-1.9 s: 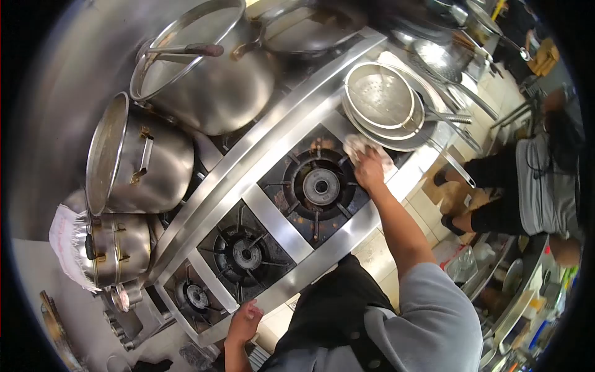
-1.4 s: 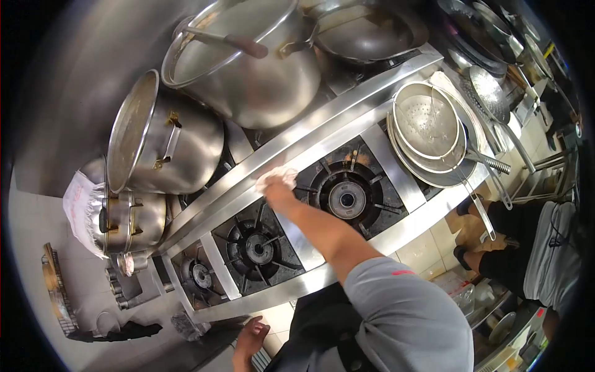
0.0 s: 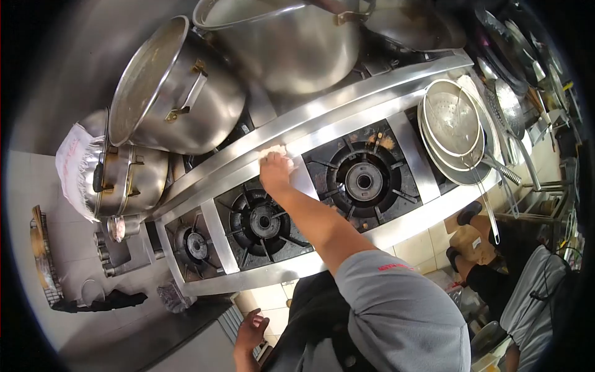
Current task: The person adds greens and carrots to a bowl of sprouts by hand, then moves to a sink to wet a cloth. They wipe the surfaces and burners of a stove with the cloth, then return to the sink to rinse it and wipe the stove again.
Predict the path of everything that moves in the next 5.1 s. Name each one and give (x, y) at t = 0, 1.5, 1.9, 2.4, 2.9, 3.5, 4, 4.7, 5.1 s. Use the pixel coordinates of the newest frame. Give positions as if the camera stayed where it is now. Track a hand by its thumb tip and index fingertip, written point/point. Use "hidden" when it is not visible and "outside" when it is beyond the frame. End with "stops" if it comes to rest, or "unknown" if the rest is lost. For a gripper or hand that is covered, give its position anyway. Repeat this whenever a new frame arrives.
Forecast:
whitish cleaning cloth: (274, 155) (183, 302) (150, 289) (125, 257) (138, 251) stops
light blue-green sponge: hidden hidden hidden hidden (82, 216) (88, 206) (83, 208) (93, 204) (93, 204)
left hand: (265, 318)/(258, 309) (201, 362)/(196, 357) (147, 328)/(145, 324) (113, 288)/(114, 287) (88, 218)/(90, 218) (90, 206)/(90, 209) (83, 210)/(83, 209) (90, 206)/(92, 206) (89, 206)/(90, 206)
right hand: (270, 159)/(271, 152) (179, 310)/(175, 309) (135, 292)/(129, 286) (122, 269)/(116, 263) (137, 258)/(139, 257) (130, 255)/(130, 254) (134, 258)/(134, 256) (132, 260)/(134, 260) (141, 262)/(144, 259)

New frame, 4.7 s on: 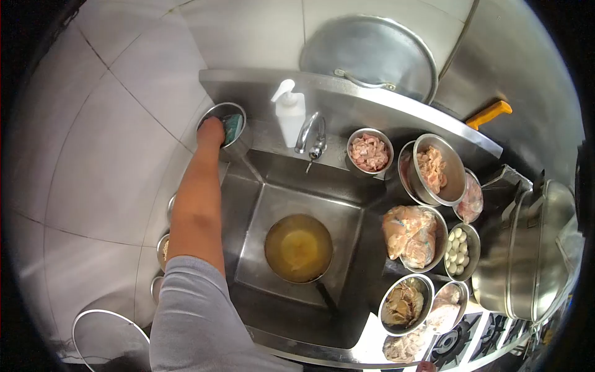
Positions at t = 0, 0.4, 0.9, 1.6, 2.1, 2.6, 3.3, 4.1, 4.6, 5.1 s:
dark scouring pad: hidden hidden hidden (211, 109) (220, 119) (213, 132) outside (502, 364) (510, 345) (510, 344)
left hand: (216, 122)/(215, 123) (216, 118)/(216, 122) (217, 115)/(214, 113) (206, 110)/(202, 104) (217, 121)/(210, 107) (199, 139)/(198, 136) outside outside outside outside
right hand: (421, 364)/(423, 364) (422, 364)/(425, 360) (424, 363)/(426, 362) (421, 364)/(424, 362) (424, 367)/(427, 366) outside/(447, 371) outside (498, 368)/(502, 365) (506, 350)/(509, 344) (507, 349)/(510, 343)

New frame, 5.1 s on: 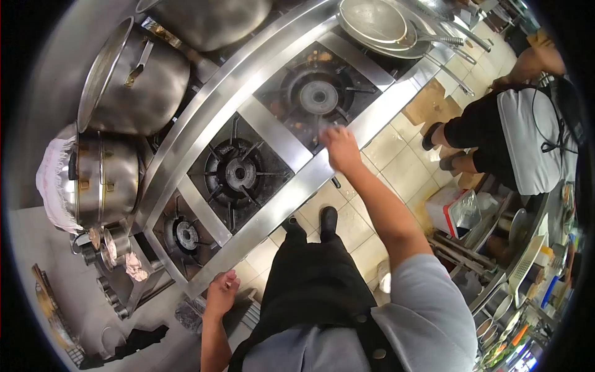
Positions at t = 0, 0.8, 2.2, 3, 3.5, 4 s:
dark scouring pad: (326, 131) (306, 122) (313, 178) (319, 132) (327, 116) (289, 123)
left hand: (236, 279)/(232, 272) (209, 269)/(207, 263) (203, 258)/(201, 250) (265, 281)/(259, 276) (278, 284)/(270, 280) (253, 286)/(248, 282)
right hand: (331, 140)/(323, 130) (291, 145)/(297, 132) (316, 191)/(314, 178) (320, 136)/(319, 132) (320, 122)/(320, 113) (287, 135)/(290, 135)

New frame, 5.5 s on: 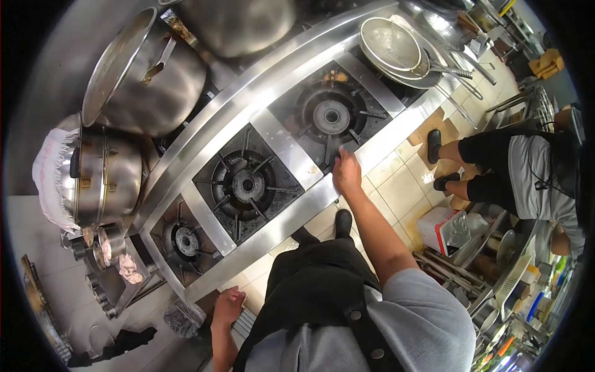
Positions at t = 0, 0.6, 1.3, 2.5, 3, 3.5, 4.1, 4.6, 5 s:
dark scouring pad: (341, 153) (345, 157) (349, 178) (403, 108) (376, 99) (352, 68) (347, 65) (343, 74) (330, 66)
left hand: (243, 293)/(237, 287) (276, 309)/(268, 305) (288, 312)/(279, 307) (264, 298)/(256, 292) (312, 263)/(301, 261) (304, 258)/(293, 258) (296, 265)/(288, 266) stops
right hand: (339, 156)/(341, 148) (341, 163)/(343, 155) (370, 180)/(370, 183) (409, 113)/(410, 106) (374, 104)/(373, 105) (354, 76)/(352, 73) (343, 71)/(341, 72) (341, 70)/(339, 71) (331, 67)/(329, 68)

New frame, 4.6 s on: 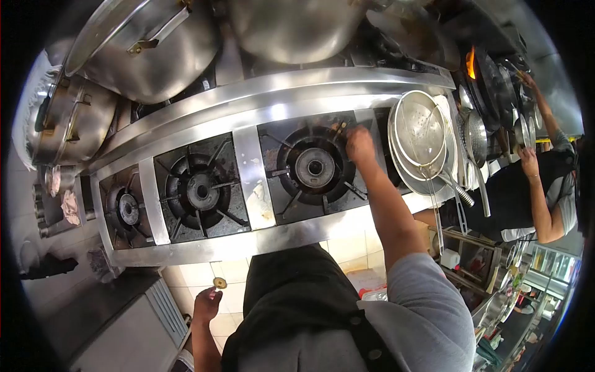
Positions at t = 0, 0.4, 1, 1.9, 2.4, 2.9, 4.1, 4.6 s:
dark scouring pad: (354, 131) (346, 116) (347, 106) (337, 108) (343, 107) (332, 108) (308, 104) (296, 107)
left hand: (220, 292)/(213, 287) (219, 293)/(212, 289) (221, 291)/(216, 287) (223, 293)/(218, 288) (224, 295)/(218, 290) (223, 293)/(217, 289) (227, 295)/(221, 292) (227, 305)/(221, 301)
right hand: (354, 130)/(352, 128) (346, 122)/(344, 120) (341, 114)/(342, 115) (335, 118)/(333, 117) (332, 117)/(333, 117) (326, 120)/(325, 118) (304, 117)/(301, 116) (283, 115)/(283, 114)

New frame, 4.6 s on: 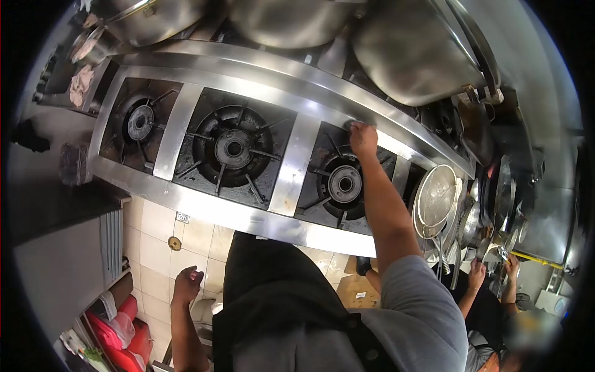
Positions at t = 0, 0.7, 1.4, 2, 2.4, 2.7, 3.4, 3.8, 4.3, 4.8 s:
whitish cleaning cloth: (81, 84) (81, 84) (81, 84) (81, 84) (81, 84) (81, 84) (81, 81) (80, 79) (108, 163) (169, 151)
dark scouring pad: (353, 126) (327, 131) (305, 146) (145, 114) (108, 141) (71, 25) hidden hidden hidden hidden
left hand: (201, 272)/(194, 266) (208, 283)/(202, 278) (194, 307)/(190, 303) (89, 280)/(87, 274) (46, 234)/(46, 225) (25, 198)/(25, 194) (29, 199)/(32, 195) (29, 199)/(31, 194) (31, 213)/(35, 206) (67, 257)/(68, 252)
right hand: (352, 127)/(350, 126) (321, 153)/(322, 153) (296, 153)/(297, 150) (65, 174)/(71, 161) (53, 158)/(58, 152) unknown

